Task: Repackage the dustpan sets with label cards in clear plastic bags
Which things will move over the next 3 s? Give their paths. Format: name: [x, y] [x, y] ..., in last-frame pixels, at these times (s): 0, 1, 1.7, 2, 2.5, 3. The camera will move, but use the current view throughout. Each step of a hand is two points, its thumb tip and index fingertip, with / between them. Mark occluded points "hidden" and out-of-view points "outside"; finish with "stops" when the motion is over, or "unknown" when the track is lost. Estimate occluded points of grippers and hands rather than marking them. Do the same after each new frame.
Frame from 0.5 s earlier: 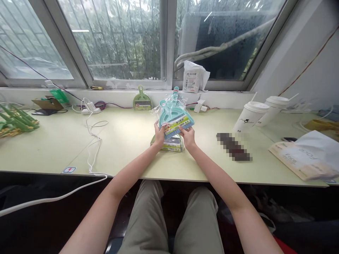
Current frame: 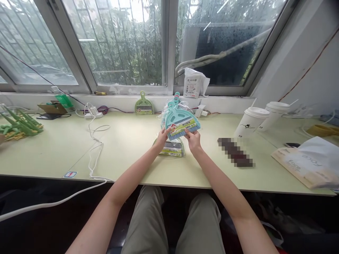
teal dustpan set with label card: [181, 121] [171, 120] [174, 124] [176, 125] [180, 122] [176, 121]
right hand: [185, 130]/[187, 128] [183, 134]/[180, 131] [186, 132]/[184, 132] [186, 131]/[188, 128] [189, 130]/[193, 130] [184, 130]/[190, 129]

